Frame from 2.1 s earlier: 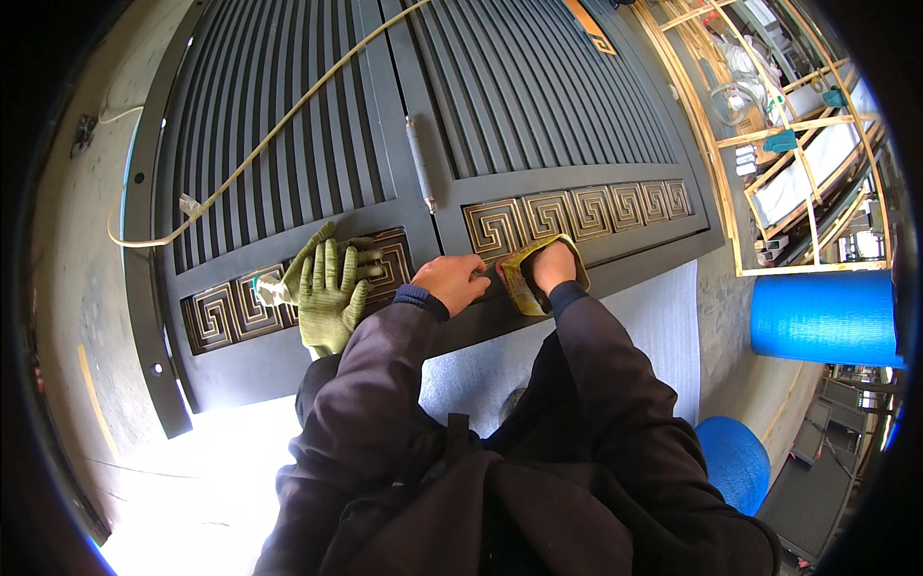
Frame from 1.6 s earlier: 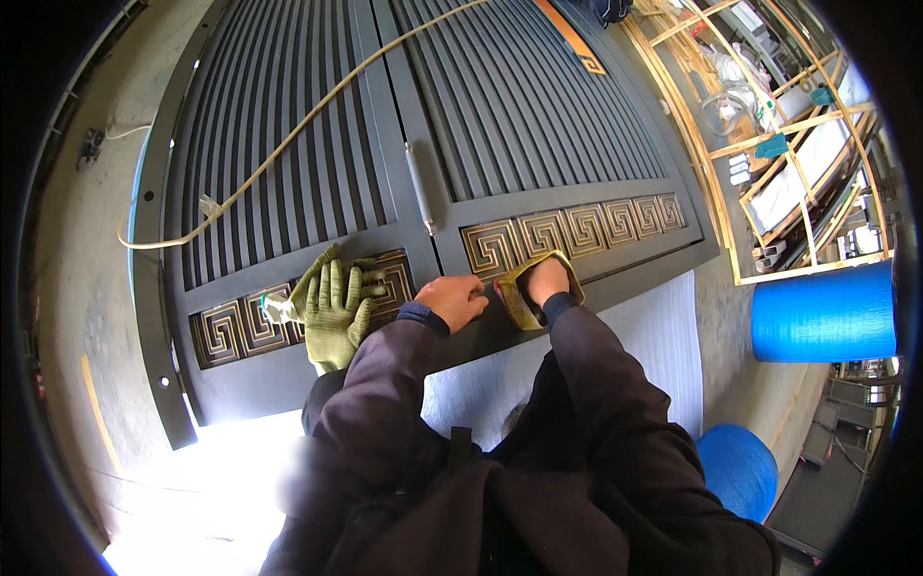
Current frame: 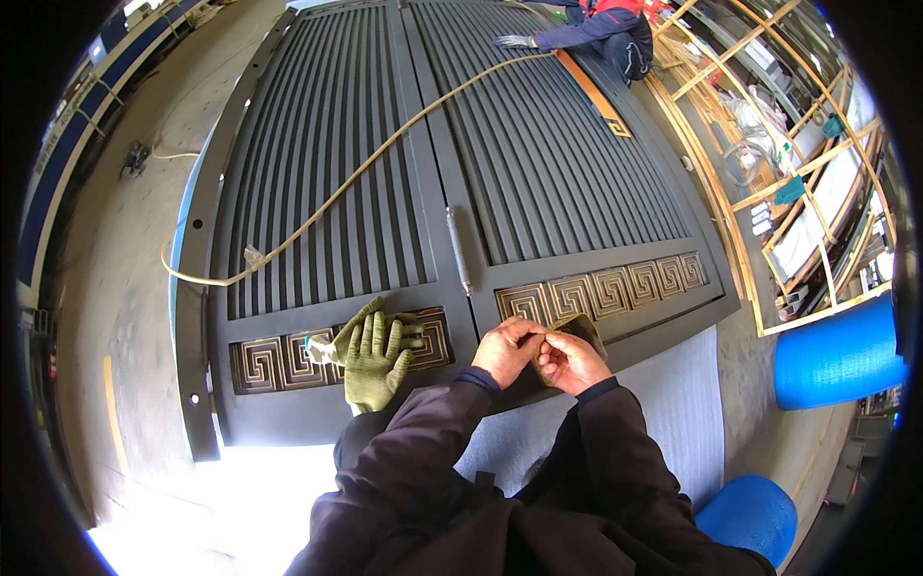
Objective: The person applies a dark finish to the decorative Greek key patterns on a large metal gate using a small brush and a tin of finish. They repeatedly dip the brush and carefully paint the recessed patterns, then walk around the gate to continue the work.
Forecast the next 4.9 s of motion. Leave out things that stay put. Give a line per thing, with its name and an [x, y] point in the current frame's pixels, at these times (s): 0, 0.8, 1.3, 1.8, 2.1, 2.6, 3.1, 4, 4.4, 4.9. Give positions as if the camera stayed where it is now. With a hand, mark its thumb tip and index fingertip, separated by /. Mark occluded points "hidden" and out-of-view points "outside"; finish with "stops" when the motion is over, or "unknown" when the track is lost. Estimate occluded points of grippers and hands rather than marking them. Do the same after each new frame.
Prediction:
yellow square tin: [573, 341] [564, 354] [566, 354] outside hidden hidden hidden hidden [99, 60] [148, 9]
pair of green work gloves: [375, 354] [387, 342] [371, 377] outside hidden hidden hidden hidden [51, 188] [95, 108]
left hand: [542, 339]/[543, 333] [389, 339]/[346, 302] [360, 384]/[340, 366] outside unknown
right hand: [552, 334]/[546, 339] [608, 342]/[610, 341] [589, 352]/[592, 351] [557, 481]/[568, 478] outside [53, 428]/[54, 425] unknown

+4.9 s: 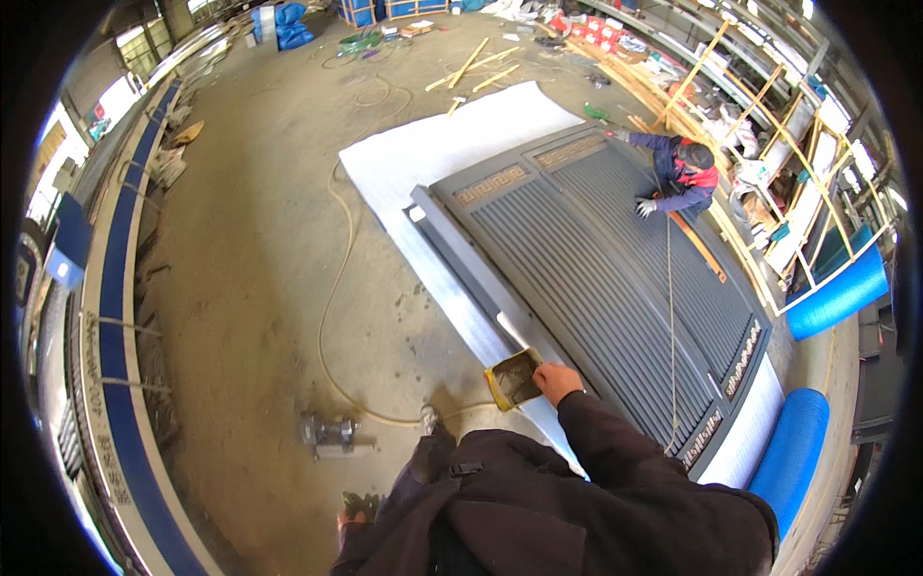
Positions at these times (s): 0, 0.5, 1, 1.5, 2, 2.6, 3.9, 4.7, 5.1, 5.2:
yellow square tin: [515, 379] [437, 259] [385, 161] [390, 134] [413, 128] [431, 119] [455, 87] [487, 81] stops
pair of green work gloves: [362, 508] [283, 365] [265, 288] [259, 195] [298, 142] [347, 100] [390, 61] [460, 50] [491, 53] [498, 54]
left hand: [362, 507]/[349, 501] [279, 365]/[269, 361] [265, 288]/[259, 292] [257, 188]/[250, 192] [293, 138]/[288, 138] [345, 95]/[344, 96] [389, 59]/[387, 60] [461, 46]/[462, 47] [492, 50]/[495, 52] [498, 51]/[502, 53]
right hand: [536, 374]/[539, 377] [455, 254]/[458, 259] [399, 156]/[402, 160] [398, 134]/[402, 139] [419, 129]/[421, 135] [434, 120]/[436, 125] [458, 86]/[457, 90] [485, 80]/[482, 83] stops

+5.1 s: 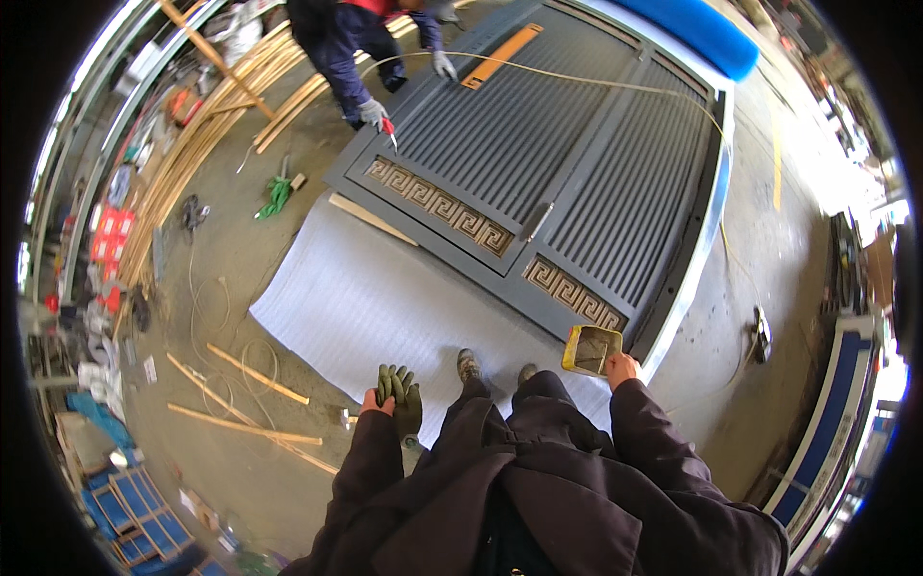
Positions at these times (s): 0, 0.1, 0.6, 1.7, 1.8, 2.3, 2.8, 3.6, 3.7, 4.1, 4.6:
yellow square tin: [591, 351] [585, 352] [570, 330] [457, 374] [436, 379] [393, 388] [392, 406] [391, 427] [389, 426] [376, 418] [336, 364]
pair of green work gloves: [399, 396] [398, 377] [455, 328] [325, 293] [288, 293] [297, 316] [278, 319] [278, 340] [274, 339] [269, 325] [247, 273]
left hand: [392, 397]/[380, 388] [392, 380]/[380, 370] [447, 326]/[437, 316] [322, 288]/[324, 277] [287, 285]/[290, 277] [286, 317]/[289, 307] [272, 317]/[275, 308] [268, 341]/[270, 328] [265, 341]/[268, 328] [260, 326]/[263, 314] [241, 270]/[246, 261]
right hand: [610, 360]/[610, 363] [603, 363]/[603, 366] [584, 342]/[585, 346] [467, 388]/[468, 394] [446, 393]/[448, 399] [401, 404]/[404, 411] [398, 422]/[402, 425] [399, 443]/[401, 445] [397, 443]/[399, 445] [383, 435]/[386, 437] [339, 382]/[342, 386]

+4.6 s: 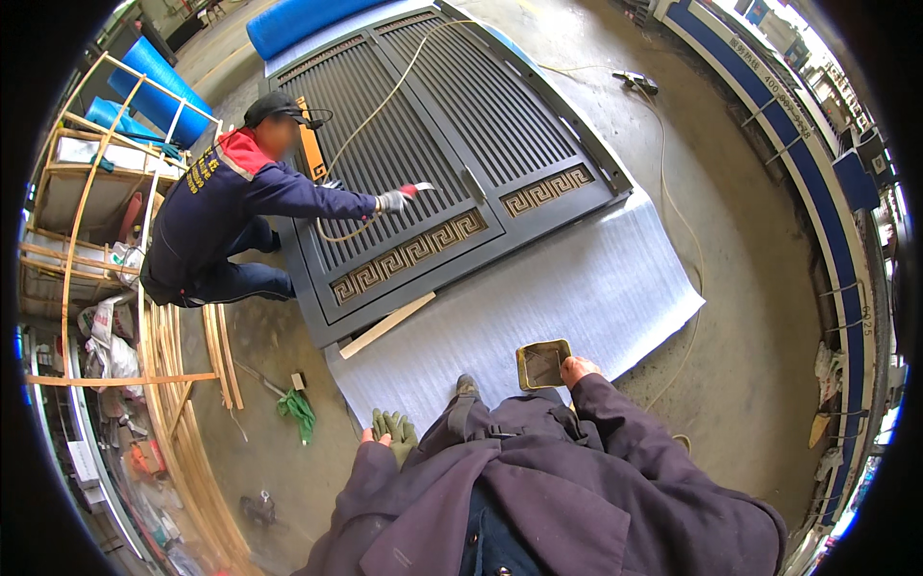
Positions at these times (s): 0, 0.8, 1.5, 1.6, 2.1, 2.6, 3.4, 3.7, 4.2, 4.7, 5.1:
yellow square tin: [544, 364] [517, 366] [521, 369] [523, 368] [525, 366] [524, 378] [527, 396] [523, 419] [489, 471] [382, 490] [352, 490]
pair of green work gloves: [395, 431] [375, 418] [379, 420] [379, 420] [379, 420] [382, 422] [388, 442] [383, 468] [361, 485] [279, 496] [285, 502]
left hand: [389, 434]/[381, 427] [369, 425]/[364, 419] [376, 425]/[368, 418] [376, 425]/[369, 418] [375, 425]/[369, 420] [376, 426]/[370, 421] [382, 449]/[372, 442] [378, 476]/[365, 465] [355, 491]/[343, 480] [273, 494]/[264, 483] [279, 507]/[272, 497]
right hand: [563, 366]/[566, 368] [535, 367]/[539, 368] [538, 372]/[543, 372] [540, 370]/[544, 370] [542, 369]/[546, 370] [543, 381]/[546, 381] [545, 400]/[549, 400] [541, 426]/[545, 425] [504, 474]/[509, 472] [396, 496]/[402, 496] [362, 496]/[368, 496]

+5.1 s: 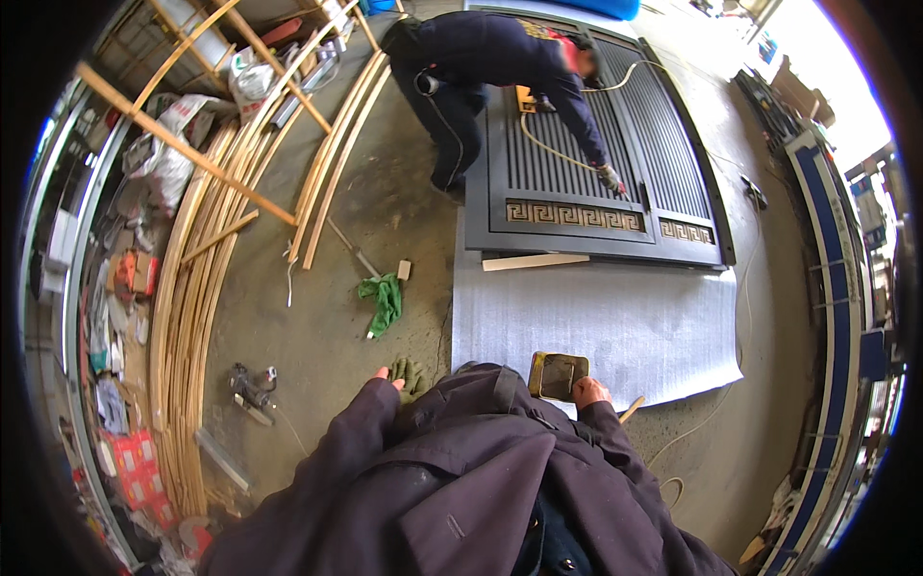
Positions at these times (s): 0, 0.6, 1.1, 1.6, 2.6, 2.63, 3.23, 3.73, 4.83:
yellow square tin: [558, 377] [539, 390] [500, 384] [428, 373] [404, 384] [404, 384] [402, 379] [404, 381] [407, 390]
pair of green work gloves: [408, 379] [394, 409] [356, 402] [267, 412] [270, 393] [269, 394] [267, 401] stops
left hand: [400, 382]/[384, 368] [389, 419]/[373, 407] [349, 415]/[339, 407] [263, 413]/[259, 403] [271, 400]/[265, 386] [270, 400]/[265, 387] [267, 406]/[262, 394] stops
right hand: [576, 384]/[576, 387] [559, 395]/[559, 396] [521, 390]/[525, 392] [447, 381]/[452, 382] [421, 393]/[426, 395] [420, 394]/[424, 395] [418, 386]/[427, 390] [421, 389]/[429, 393] [422, 403]/[430, 402]

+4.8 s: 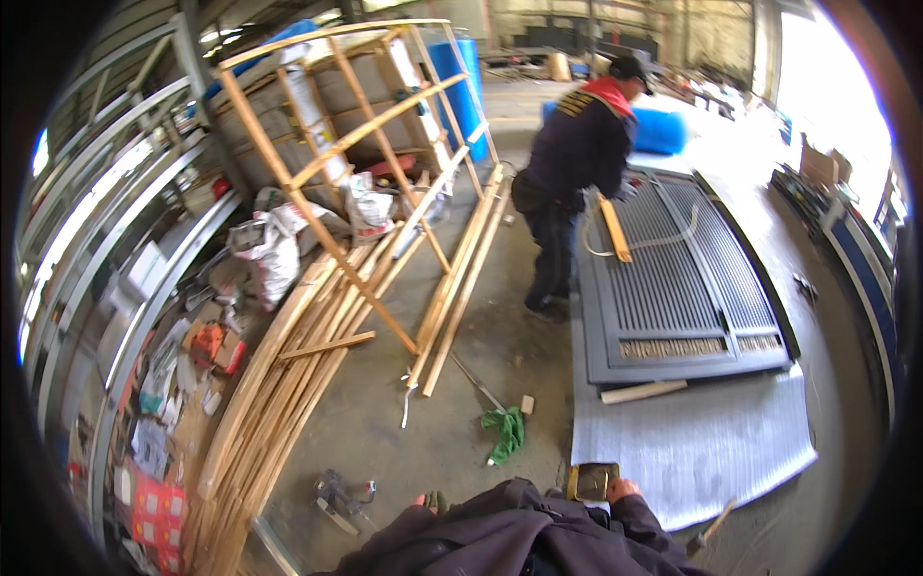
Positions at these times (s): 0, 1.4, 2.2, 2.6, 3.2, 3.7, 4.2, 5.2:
yellow square tin: [593, 481] [670, 495] [631, 504] [628, 500] [629, 501] [634, 498] [634, 494] [689, 469]
pair of green work gloves: [436, 503] [559, 457] [505, 443] [499, 441] [502, 441] [507, 441] [504, 440] [567, 424]
left hand: [437, 507]/[433, 494] [561, 460]/[554, 441] [504, 448]/[506, 431] [499, 446]/[500, 429] [503, 445]/[503, 427] [506, 445]/[502, 427] [502, 446]/[496, 431] [566, 429]/[557, 414]
right hand: [609, 488]/[611, 489] [681, 506]/[679, 510] [640, 515]/[639, 520] [637, 511]/[638, 514] [637, 514]/[638, 516] [642, 510]/[643, 512] [641, 507]/[643, 509] [697, 480]/[696, 483]

